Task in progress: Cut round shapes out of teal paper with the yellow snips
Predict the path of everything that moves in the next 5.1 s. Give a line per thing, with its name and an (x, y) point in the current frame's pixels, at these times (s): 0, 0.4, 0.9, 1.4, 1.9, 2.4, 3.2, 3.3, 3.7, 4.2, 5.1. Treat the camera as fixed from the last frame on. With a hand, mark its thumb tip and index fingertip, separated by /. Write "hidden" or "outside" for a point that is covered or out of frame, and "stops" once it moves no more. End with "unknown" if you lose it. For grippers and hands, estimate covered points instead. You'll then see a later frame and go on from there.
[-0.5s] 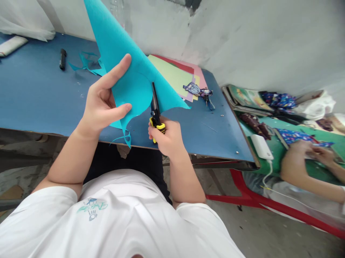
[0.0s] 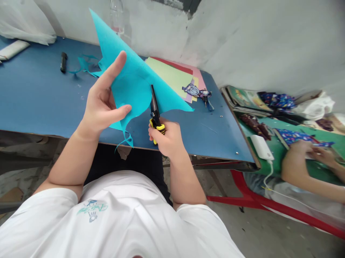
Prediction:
teal paper sheet: (135, 77) (139, 83) (140, 81) (135, 78) (138, 81) (153, 68) (174, 69) (172, 69) (142, 68) (139, 84) (143, 88)
left hand: (126, 124)/(119, 61) (125, 111)/(124, 72) (132, 108)/(129, 75) (132, 119)/(129, 74) (132, 125)/(133, 77) (135, 118)/(140, 79) (136, 117)/(139, 79) (136, 117)/(139, 80) (133, 116)/(132, 80) (128, 102)/(127, 79) (136, 103)/(132, 84)
right hand: (148, 128)/(151, 131) (148, 128)/(151, 132) (147, 126)/(149, 129) (146, 128)/(148, 129) (145, 127)/(144, 126) (143, 125)/(144, 123) (143, 121)/(147, 129) (142, 121)/(148, 129) (142, 122)/(147, 128) (142, 123)/(145, 127) unknown

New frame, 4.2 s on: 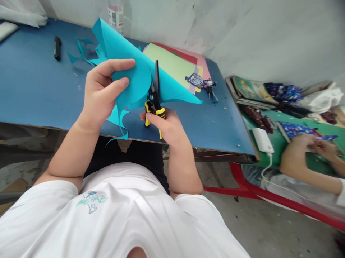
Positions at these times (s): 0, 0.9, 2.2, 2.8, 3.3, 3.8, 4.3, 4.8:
teal paper sheet: (139, 70) (144, 75) (129, 57) (133, 57) (130, 57) (130, 56) (127, 60) (126, 55)
yellow and black snips: (154, 101) hidden (152, 106) (153, 106) (152, 104) (149, 103) stops
left hand: (127, 91)/(126, 66) (136, 91)/(131, 70) (136, 102)/(130, 65) (137, 102)/(132, 71) (138, 100)/(137, 67) (137, 105)/(134, 61) (137, 100)/(135, 62) (137, 102)/(134, 63)

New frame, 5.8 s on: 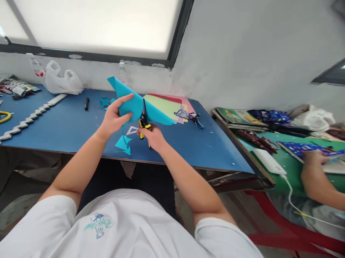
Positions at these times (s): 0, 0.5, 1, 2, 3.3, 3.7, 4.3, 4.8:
teal paper sheet: (137, 106) (124, 90) (134, 96) (149, 81) (142, 98) (141, 99) (146, 93) (146, 97)
yellow and black snips: (144, 120) (133, 109) (136, 109) (141, 109) (144, 109) stops
left hand: (134, 116)/(132, 97) (124, 101)/(121, 94) (133, 105)/(126, 98) (130, 105)/(126, 110) (134, 104)/(129, 110) stops
right hand: (138, 128)/(139, 132) (127, 113)/(130, 115) unknown

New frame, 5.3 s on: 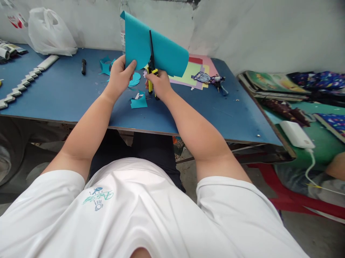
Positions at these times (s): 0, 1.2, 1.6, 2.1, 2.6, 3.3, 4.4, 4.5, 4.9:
teal paper sheet: (153, 49) (150, 51) (142, 51) (138, 54) (138, 53) (129, 36) (138, 38) (134, 38) (139, 35)
yellow and black snips: (151, 67) (150, 68) (148, 70) (143, 72) (140, 75) stops
left hand: (138, 56)/(130, 70) (134, 60)/(129, 70) (132, 53)/(129, 62) (125, 55)/(123, 41) (124, 57)/(118, 25) (127, 63)/(126, 39) (126, 72)/(124, 43) stops
right hand: (141, 70)/(146, 80) (139, 72)/(146, 80) (138, 76)/(145, 82) (138, 83)/(143, 87) (129, 85)/(138, 92) (130, 87)/(138, 92) (134, 89)/(139, 91) stops

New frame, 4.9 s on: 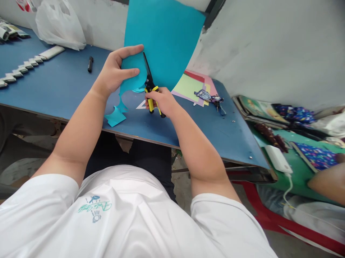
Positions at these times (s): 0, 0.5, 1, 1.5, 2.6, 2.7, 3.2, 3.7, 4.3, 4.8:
teal paper sheet: (159, 44) (154, 48) (150, 51) (146, 57) (153, 49) (154, 49) (156, 50) (154, 52) (151, 50) hidden
yellow and black snips: (150, 85) (150, 85) (150, 85) (150, 85) (151, 85) (151, 85) (150, 85) (150, 85) (149, 86) (155, 79)
left hand: (140, 77)/(141, 49) (140, 76)/(142, 48) (141, 76)/(141, 50) (140, 78)/(139, 52) (143, 78)/(143, 53) (142, 78)/(143, 53) (140, 80)/(142, 52) (138, 85)/(141, 54) (140, 81)/(142, 54) unknown

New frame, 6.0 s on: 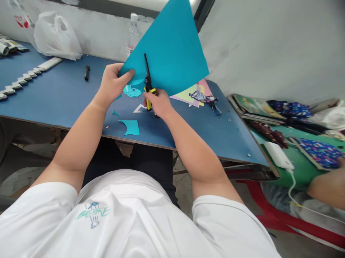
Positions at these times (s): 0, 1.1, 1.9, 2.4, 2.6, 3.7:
teal paper sheet: (168, 54) (169, 53) (167, 59) (158, 64) (153, 67) (157, 67)
left hand: (136, 71)/(123, 83) (137, 72)/(125, 84) (139, 69)/(125, 67) (140, 66)/(128, 84) (140, 67)/(129, 86) (143, 70)/(128, 89)

